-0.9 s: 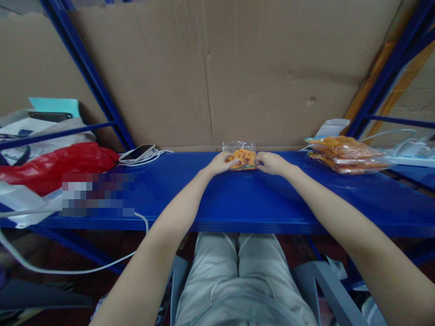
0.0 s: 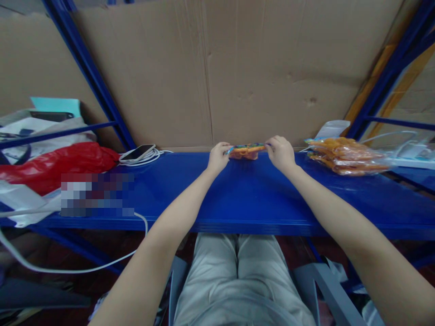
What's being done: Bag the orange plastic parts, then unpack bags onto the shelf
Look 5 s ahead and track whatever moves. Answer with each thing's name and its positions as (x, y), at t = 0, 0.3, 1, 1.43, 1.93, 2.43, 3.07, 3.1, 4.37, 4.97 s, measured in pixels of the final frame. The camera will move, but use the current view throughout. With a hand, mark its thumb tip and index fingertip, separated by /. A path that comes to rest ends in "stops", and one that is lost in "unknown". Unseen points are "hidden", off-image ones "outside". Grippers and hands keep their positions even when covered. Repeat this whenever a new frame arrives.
clear plastic bag with colorful header: (246, 150) (246, 150) (248, 149) (248, 149) (248, 148) (249, 148) (248, 147) (248, 147) (250, 142) (254, 137)
left hand: (229, 151)/(235, 149) (230, 146)/(235, 148) (238, 150)/(238, 143) (238, 148)/(238, 147) (235, 145)/(235, 150) (237, 151)/(238, 149) (233, 148)/(232, 151) (233, 147)/(232, 150) (238, 146)/(239, 146) (241, 137)/(242, 137)
right hand: (266, 144)/(262, 147) (264, 144)/(261, 144) (267, 144)/(264, 145) (267, 142)/(264, 142) (260, 143)/(263, 146) (261, 144)/(265, 145) (253, 146)/(258, 142) (252, 147)/(258, 143) (257, 137)/(263, 138) (263, 123)/(265, 124)

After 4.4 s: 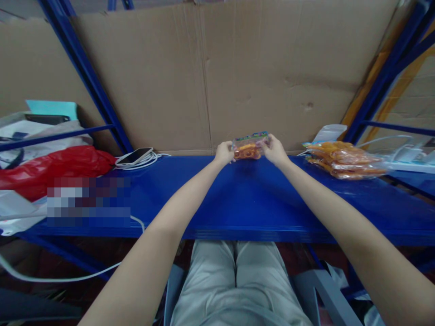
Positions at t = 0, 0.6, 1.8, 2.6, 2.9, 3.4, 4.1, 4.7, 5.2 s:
clear plastic bag with colorful header: (248, 146) (252, 141) (258, 123) (239, 156) (238, 162) (242, 156) (243, 152) (241, 145) (241, 145)
bunch of orange plastic parts: (247, 152) (251, 154) (252, 163) stops
left hand: (236, 150)/(237, 150) (239, 140)/(240, 141) (238, 137)/(241, 138) (221, 148)/(223, 148) (223, 153)/(226, 153) (232, 160)/(236, 151) (220, 143)/(225, 142) (227, 151)/(229, 155) (218, 151)/(225, 157)
right hand: (255, 141)/(261, 142) (260, 127)/(262, 128) (265, 128)/(267, 131) unknown

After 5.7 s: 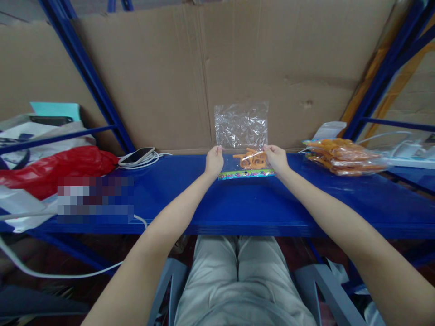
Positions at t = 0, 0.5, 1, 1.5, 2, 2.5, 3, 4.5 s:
clear plastic bag with colorful header: (243, 141) (246, 147) (244, 163) (245, 164) (245, 163) (245, 161) (248, 159) (196, 156)
left hand: (220, 144)/(225, 152) (224, 147)/(228, 154) (221, 150)/(225, 155) (222, 152)/(224, 155) (220, 152)/(223, 156) (221, 150)/(223, 155) (220, 150)/(223, 154) (196, 165)/(193, 158)
right hand: (260, 141)/(262, 151) (263, 144)/(264, 151) (258, 151)/(258, 155) (264, 147)/(263, 153) (265, 148)/(263, 152) (264, 145)/(263, 152) (266, 140)/(267, 150) (264, 151)/(263, 149)

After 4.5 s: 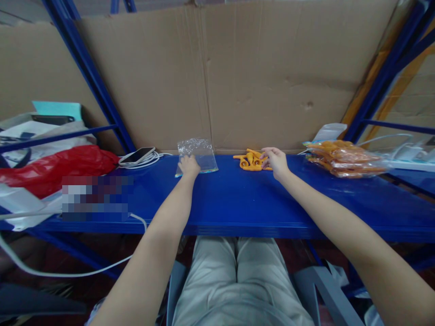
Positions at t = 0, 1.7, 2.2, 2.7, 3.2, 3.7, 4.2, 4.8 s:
clear plastic bag with colorful header: (196, 157) hidden (175, 157) stops
clear bag of orange parts: (338, 149) (338, 149) (338, 149) (338, 149) (338, 149) (338, 149) (334, 148) (310, 135)
right hand: (264, 152)/(263, 150) (263, 151)/(261, 150) (264, 151)/(262, 150) (262, 151)/(262, 152) (311, 139)/(311, 134) (317, 155)/(333, 146) (324, 152)/(332, 143) (309, 140)/(312, 132)

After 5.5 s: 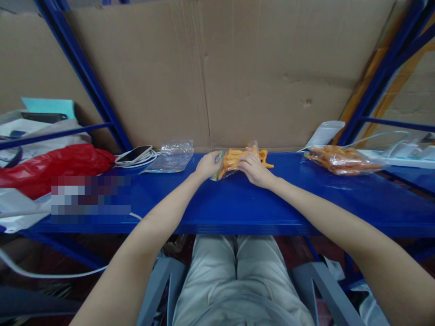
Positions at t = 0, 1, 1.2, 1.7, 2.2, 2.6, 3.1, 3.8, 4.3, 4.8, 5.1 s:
clear bag of orange parts: (236, 161) (237, 163) (237, 163) (237, 162) (226, 164) (230, 165) (228, 165) (233, 168) (231, 175) stops
left hand: (220, 159)/(222, 153) (228, 166)/(230, 158) (228, 166)/(229, 158) (230, 166)/(232, 157) (232, 166)/(234, 157) (234, 167)/(234, 158) (232, 168)/(234, 161) (237, 170)/(237, 169) (238, 166)/(232, 174) (237, 166)/(233, 173) (236, 164)/(235, 171)
right hand: (241, 168)/(235, 168) (252, 169)/(247, 163) (253, 167)/(251, 167) (253, 165)/(255, 168) (243, 164)/(248, 166) (255, 154)/(257, 156) (252, 164)/(251, 165) (254, 164)/(255, 164) (251, 165)/(254, 167) (255, 165)/(260, 167) (250, 164)/(255, 166)

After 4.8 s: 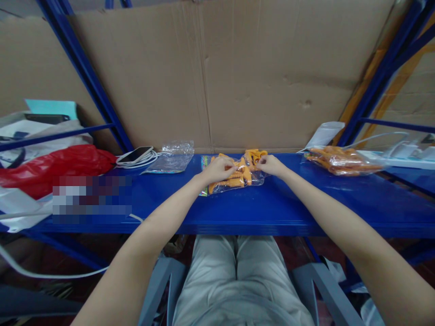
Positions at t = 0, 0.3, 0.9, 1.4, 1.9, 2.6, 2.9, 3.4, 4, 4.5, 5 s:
clear bag of orange parts: (232, 175) (233, 176) (232, 175) (221, 171) (223, 170) (234, 169) (233, 166) (221, 160) (233, 159) (239, 155) (236, 141)
left hand: (237, 167)/(233, 174) (236, 165)/(235, 171) (231, 164)/(234, 164) (222, 157)/(222, 157) (212, 156)/(209, 159) (228, 162)/(225, 156) (227, 159)/(221, 153) (222, 160)/(221, 153) (224, 160)/(219, 146) (226, 160)/(230, 145) (227, 131)/(221, 122)
right hand: (255, 166)/(260, 168) (250, 165)/(255, 166) (256, 158)/(258, 153) (236, 175)/(229, 165) (242, 178)/(232, 168) (253, 167)/(250, 162) (251, 172)/(239, 160) (245, 174)/(237, 159) (252, 163)/(251, 166) (255, 152)/(252, 154) (254, 124)/(251, 125)

